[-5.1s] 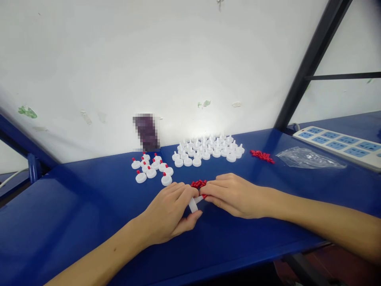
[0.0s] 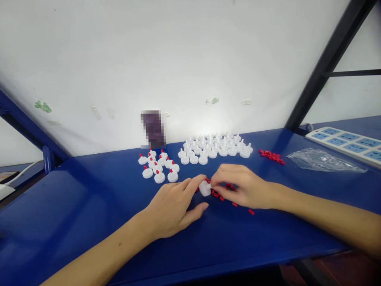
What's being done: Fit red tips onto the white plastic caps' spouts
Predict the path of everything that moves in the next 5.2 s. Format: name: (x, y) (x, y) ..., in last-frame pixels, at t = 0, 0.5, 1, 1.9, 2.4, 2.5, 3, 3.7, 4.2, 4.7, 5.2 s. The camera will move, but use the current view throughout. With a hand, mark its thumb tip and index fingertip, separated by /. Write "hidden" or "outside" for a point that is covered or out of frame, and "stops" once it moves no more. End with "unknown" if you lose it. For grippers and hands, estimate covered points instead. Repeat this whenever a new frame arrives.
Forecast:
white plastic spout cap: (205, 188) (187, 177) (182, 184) (196, 200) (198, 207) (198, 207) (195, 209) (198, 207) (204, 207) stops
small red tip: hidden hidden hidden (213, 191) (215, 197) (215, 197) (215, 202) stops
left hand: (206, 206)/(207, 182) (188, 177)/(192, 181) (187, 180)/(193, 191) (202, 213)/(199, 200) (207, 221)/(201, 206) (207, 221)/(201, 207) (206, 221)/(199, 208) (208, 218)/(201, 209) (213, 225)/(206, 211) (215, 219)/(203, 214) (213, 214)/(195, 218)
right hand: (217, 187)/(213, 189) (204, 177)/(199, 176) (191, 180)/(194, 185) (213, 198)/(209, 189) (219, 200)/(214, 200) (218, 201)/(214, 200) (219, 204)/(214, 203) (214, 205)/(208, 203) (214, 204)/(220, 208) (214, 208)/(218, 213) (219, 194)/(214, 195)

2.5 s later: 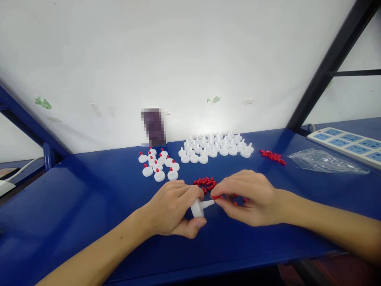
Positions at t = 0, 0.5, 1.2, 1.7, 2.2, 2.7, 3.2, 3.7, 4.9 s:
left hand: (208, 221)/(201, 207) (206, 220)/(199, 207) (208, 218)/(201, 208) (213, 225)/(206, 210) (215, 219)/(203, 213) (213, 214)/(194, 218) (213, 218)/(198, 216) (211, 211)/(198, 211) (208, 208)/(196, 209)
right hand: (219, 200)/(214, 200) (219, 203)/(214, 203) (214, 204)/(208, 202) (214, 203)/(220, 208) (214, 208)/(218, 213) (219, 193)/(214, 195) (214, 204)/(221, 209) (212, 204)/(225, 210) (207, 199)/(225, 213)

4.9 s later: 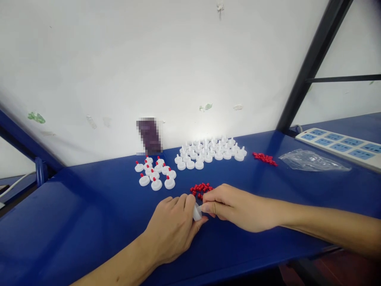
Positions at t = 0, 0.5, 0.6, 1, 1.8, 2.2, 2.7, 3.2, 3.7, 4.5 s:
white plastic spout cap: (198, 212) (197, 208) (197, 207) (194, 214) (182, 201) (182, 196) (185, 190) (165, 176) (160, 189) hidden
white plastic spout cap: (199, 165) (199, 165) (199, 165) (199, 165) (205, 170) (206, 171) (206, 173) (206, 174) (206, 174) (203, 172)
small red tip: hidden hidden hidden (210, 215) (191, 206) (192, 201) (194, 197) (170, 177) (158, 183) hidden
left hand: (205, 215)/(193, 216) (206, 212)/(191, 213) (207, 213)/(191, 217) (204, 219)/(181, 226) (187, 208)/(186, 200) (186, 205)/(185, 191) (185, 194)/(193, 185) (169, 177)/(170, 173) (162, 189)/(162, 191) (165, 183)/(175, 174)
right hand: (203, 206)/(220, 219) (204, 206)/(219, 217) (205, 207)/(220, 218) (210, 219)/(210, 212) (211, 170)/(201, 166) (213, 170)/(204, 169) (212, 172)/(202, 172) stops

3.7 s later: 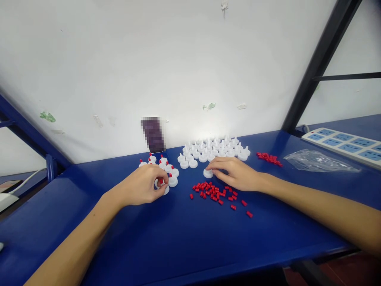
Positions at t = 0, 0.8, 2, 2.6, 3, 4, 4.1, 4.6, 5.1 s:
white plastic spout cap: (208, 172) (205, 170) (191, 180) (191, 193) (191, 190) (197, 194) (196, 193) stops
small red tip: hidden hidden hidden hidden hidden (209, 175) (209, 179) (208, 192) (205, 191)
left hand: (165, 186)/(165, 188) (168, 180)/(178, 172) (193, 189)/(196, 177) (195, 201)/(199, 191) (193, 197)/(198, 187) (196, 201)/(204, 192) (195, 200)/(203, 190) (198, 204)/(203, 190) (194, 200)/(203, 189)
right hand: (215, 171)/(206, 172) (213, 170)/(203, 172) (218, 192)/(197, 182) (215, 181)/(219, 184) (216, 180)/(221, 183) (211, 179)/(210, 179) (211, 182)/(209, 182) (211, 195)/(207, 196) (207, 195)/(206, 195)

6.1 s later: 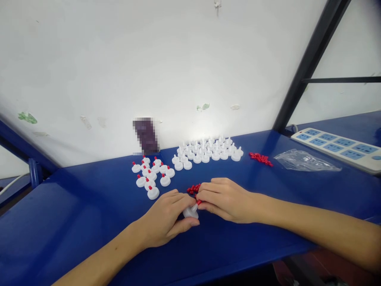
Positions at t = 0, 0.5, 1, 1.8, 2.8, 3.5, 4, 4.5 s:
white plastic spout cap: (191, 211) (200, 214) (204, 216) (217, 245) (195, 207) (187, 200) (191, 208) (192, 210)
small red tip: (199, 203) (200, 200) hidden hidden hidden (211, 217) (203, 205) (204, 205)
left hand: (200, 219)/(195, 214) (208, 218)/(198, 219) (207, 227)/(200, 219) (219, 253)/(204, 232) (200, 212)/(190, 213) (192, 202)/(186, 205) (200, 218)/(188, 212) (200, 218)/(186, 214)
right hand: (200, 207)/(200, 203) (198, 219)/(205, 204) (201, 222)/(207, 205) (216, 249)/(221, 232) (207, 217)/(197, 212) (214, 222)/(218, 215) (208, 207)/(205, 206) (208, 206)/(206, 206)

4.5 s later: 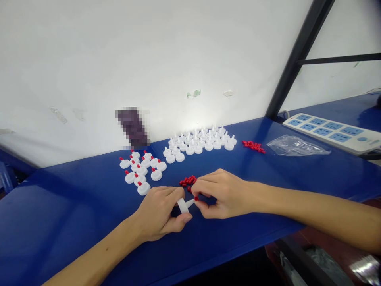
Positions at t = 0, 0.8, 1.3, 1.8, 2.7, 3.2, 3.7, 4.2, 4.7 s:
white plastic spout cap: (184, 206) (184, 204) (181, 205) (182, 206) (186, 216) (185, 212) (184, 208) (182, 225) (160, 175)
small red tip: (196, 199) (197, 196) (193, 196) (195, 199) (196, 208) hidden hidden hidden (164, 169)
left hand: (192, 214)/(177, 210) (193, 212)/(178, 210) (189, 216)/(182, 210) (188, 211)/(188, 210) (190, 221)/(190, 221) (189, 217)/(187, 219) (190, 213)/(190, 212) (189, 200)/(190, 234) (170, 179)/(170, 176)
right hand: (200, 200)/(199, 200) (199, 196)/(198, 197) (195, 202)/(193, 195) (194, 204)/(201, 199) (196, 209)/(208, 215) (193, 214)/(210, 220) (195, 204)/(203, 208) (197, 219)/(195, 210) (203, 160)/(196, 158)

